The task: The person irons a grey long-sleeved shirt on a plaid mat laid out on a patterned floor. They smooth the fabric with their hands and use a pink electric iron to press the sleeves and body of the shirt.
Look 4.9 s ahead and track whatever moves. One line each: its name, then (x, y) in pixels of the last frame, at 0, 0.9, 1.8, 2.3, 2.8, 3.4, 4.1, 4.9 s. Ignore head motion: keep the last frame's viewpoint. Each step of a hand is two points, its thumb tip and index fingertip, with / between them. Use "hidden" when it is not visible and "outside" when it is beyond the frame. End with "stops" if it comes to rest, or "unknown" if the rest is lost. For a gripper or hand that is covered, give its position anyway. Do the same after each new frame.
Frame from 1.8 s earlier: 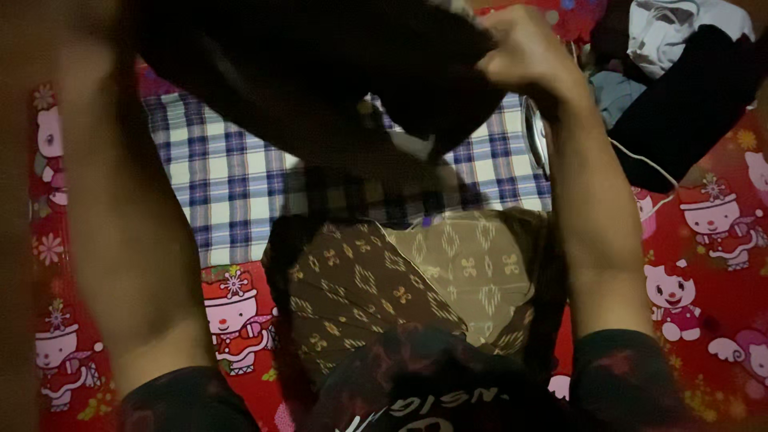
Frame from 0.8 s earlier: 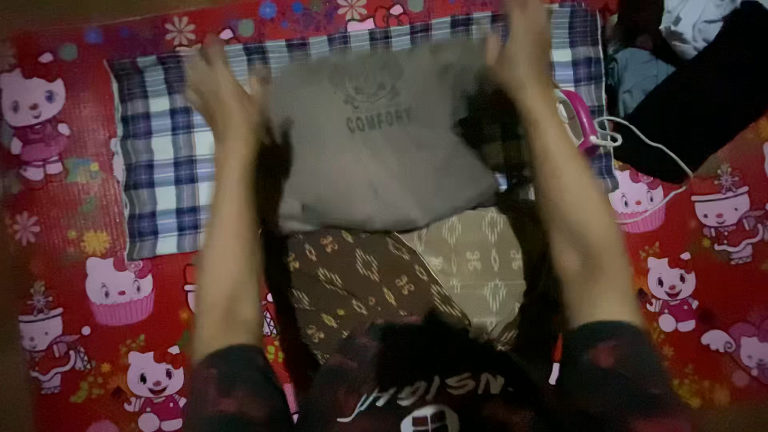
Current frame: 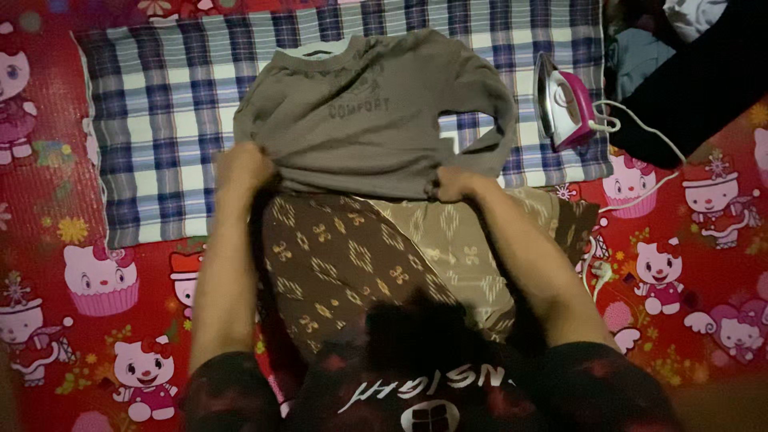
grey long-sleeved shirt: (366, 120) (298, 152) (317, 139) (251, 153) (269, 120) (279, 137) (270, 143) (267, 133)
left hand: (264, 161)/(258, 159) (350, 133)/(344, 103) (300, 93)/(298, 88) (93, 75)/(88, 71) (328, 151)/(295, 127) (270, 177)/(261, 172) (194, 181)/(155, 189) (222, 102)/(205, 84)
right hand: (439, 189)/(443, 184) (481, 147)/(495, 144) (523, 115)/(523, 104) (520, 108)/(520, 99) (514, 101)/(529, 101) (528, 96)/(536, 96) (536, 89)/(540, 84) (588, 60)/(594, 60)

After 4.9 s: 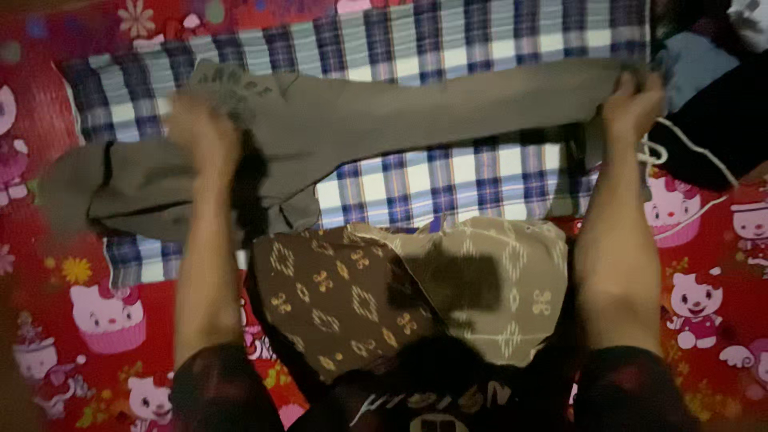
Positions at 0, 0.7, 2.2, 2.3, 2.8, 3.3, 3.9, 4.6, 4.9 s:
grey long-sleeved shirt: (270, 144) (286, 130) (273, 144) stops
pink and white electric iron: (616, 132) (616, 132) (605, 120) (605, 116) (527, 108) (352, 112) (395, 126) (446, 113) (523, 83)
left hand: (221, 119)/(201, 100) (259, 88)/(252, 76) (323, 131)/(299, 103) (325, 134)/(297, 105) (312, 123)/(294, 100) stops
right hand: (629, 71)/(636, 70) (605, 60)/(604, 51) (604, 111)/(633, 112) (606, 111)/(632, 112) (527, 102)/(545, 105) (352, 108)/(359, 98) (399, 114)/(408, 104) (450, 103)/(460, 98) (525, 62)/(535, 54)

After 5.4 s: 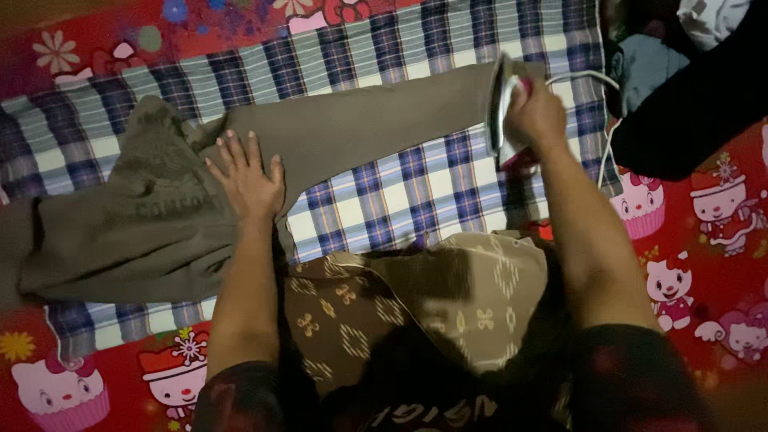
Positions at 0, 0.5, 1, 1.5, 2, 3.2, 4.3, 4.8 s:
grey long-sleeved shirt: (232, 188) (232, 188) (232, 188) (232, 192) (228, 189) (221, 185) (205, 187) (205, 187)
pink and white electric iron: (512, 113) (516, 122) (563, 145) (592, 143) (592, 143) (307, 151) (254, 156) (252, 152)
left hand: (275, 156)/(248, 133) (274, 156)/(249, 133) (276, 157)/(251, 133) (276, 159)/(250, 135) (277, 160)/(249, 136) (118, 101)/(84, 102) (231, 164)/(205, 144) (235, 164)/(207, 143)
right hand: (513, 88)/(522, 81) (517, 97)/(525, 94) (570, 122)/(584, 119) (520, 73)/(532, 70) (549, 74)/(572, 56) (301, 150)/(304, 130) (244, 149)/(251, 135) (251, 147)/(253, 131)

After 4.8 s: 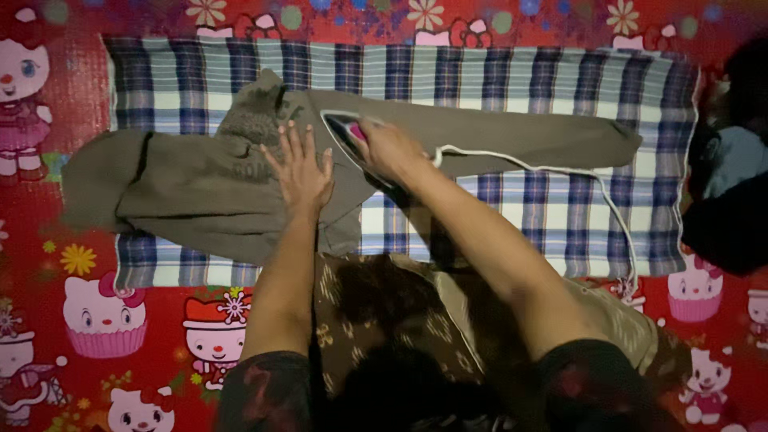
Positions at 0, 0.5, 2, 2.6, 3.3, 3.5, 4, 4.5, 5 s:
pink and white electric iron: (358, 144) (352, 130) (349, 130) (398, 137) (418, 139) (426, 137) (443, 150) (453, 145) (460, 143)
right hand: (357, 139)/(360, 124) (346, 121)/(354, 112) (344, 120)/(353, 107) (397, 126)/(405, 117) (417, 129)/(427, 124) (426, 127)/(437, 120) (441, 136)/(451, 126) (450, 132)/(462, 126) (457, 135)/(470, 131)

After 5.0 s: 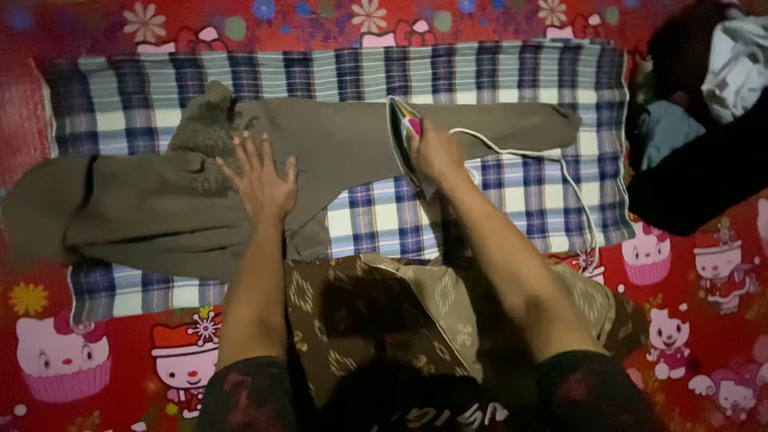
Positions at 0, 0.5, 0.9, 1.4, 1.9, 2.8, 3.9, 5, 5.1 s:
pink and white electric iron: (414, 142) (413, 159) (413, 159) (413, 159) (413, 159) (403, 148) (438, 137) (484, 146) (486, 145)
left hand: (291, 157)/(262, 134) (347, 136)/(335, 114) (360, 135)/(341, 104) (359, 133)/(341, 102) (359, 133)/(340, 101) (355, 135)/(328, 107) stops
right hand: (411, 134)/(422, 130) (432, 104)/(427, 100) (425, 104)/(423, 103) (439, 110)/(450, 106) (487, 99)/(499, 104) (401, 139)/(406, 127) (442, 125)/(446, 121) (485, 124)/(492, 121) (490, 122)/(498, 121)

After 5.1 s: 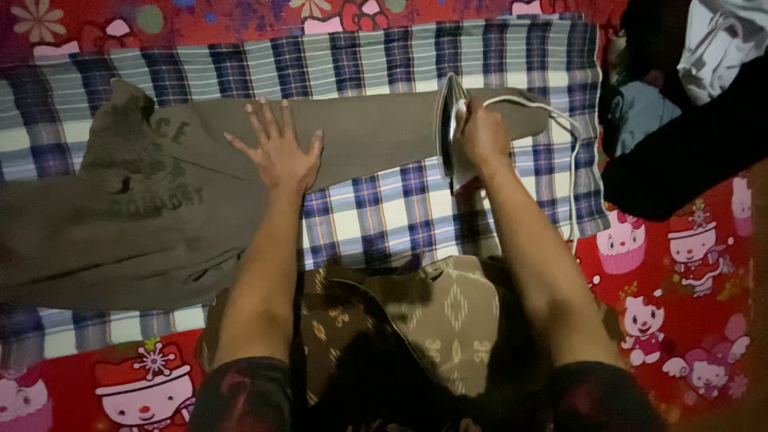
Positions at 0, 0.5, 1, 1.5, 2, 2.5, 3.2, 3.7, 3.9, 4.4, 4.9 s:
pink and white electric iron: (458, 133) (476, 132) (437, 142) (386, 140) (353, 160) (320, 162) (287, 169) (242, 129) (251, 138) (295, 138) (410, 130)
left hand: (319, 131)/(282, 99) (316, 128)/(280, 98) (296, 130)/(258, 97) (247, 142)/(213, 119) (246, 140)/(213, 116) (242, 140)/(209, 119) (209, 149)/(185, 130) (214, 149)/(191, 132) (216, 147)/(193, 131) (219, 149)/(193, 132) (213, 151)/(190, 137)
right hand: (460, 110)/(468, 107) (474, 112)/(482, 103) (434, 133)/(434, 114) (386, 143)/(376, 120) (350, 157)/(345, 140) (320, 164)/(314, 148) (286, 163)/(278, 150) (236, 129)/(237, 114) (240, 129)/(241, 118) (294, 135)/(295, 123) (406, 115)/(412, 113)

